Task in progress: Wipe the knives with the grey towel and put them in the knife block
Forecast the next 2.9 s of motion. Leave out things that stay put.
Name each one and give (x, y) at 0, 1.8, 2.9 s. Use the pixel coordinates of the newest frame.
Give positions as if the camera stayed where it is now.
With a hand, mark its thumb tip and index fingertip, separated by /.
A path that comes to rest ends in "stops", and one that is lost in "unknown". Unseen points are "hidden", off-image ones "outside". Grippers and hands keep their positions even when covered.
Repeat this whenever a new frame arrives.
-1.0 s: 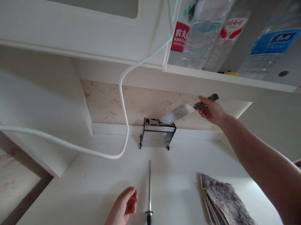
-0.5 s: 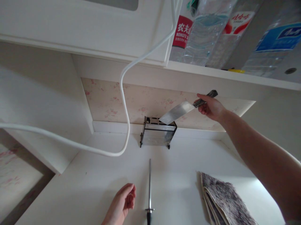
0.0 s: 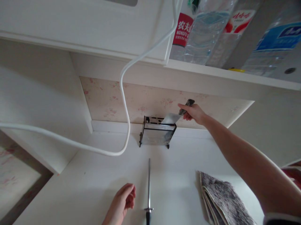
honing steel with black handle: (149, 196) (161, 98) (156, 98)
left hand: (135, 184)/(135, 192) (162, 90)/(158, 90) (156, 91)/(151, 91)
right hand: (178, 105)/(180, 113) (171, 185)/(169, 193) (172, 184)/(169, 193)

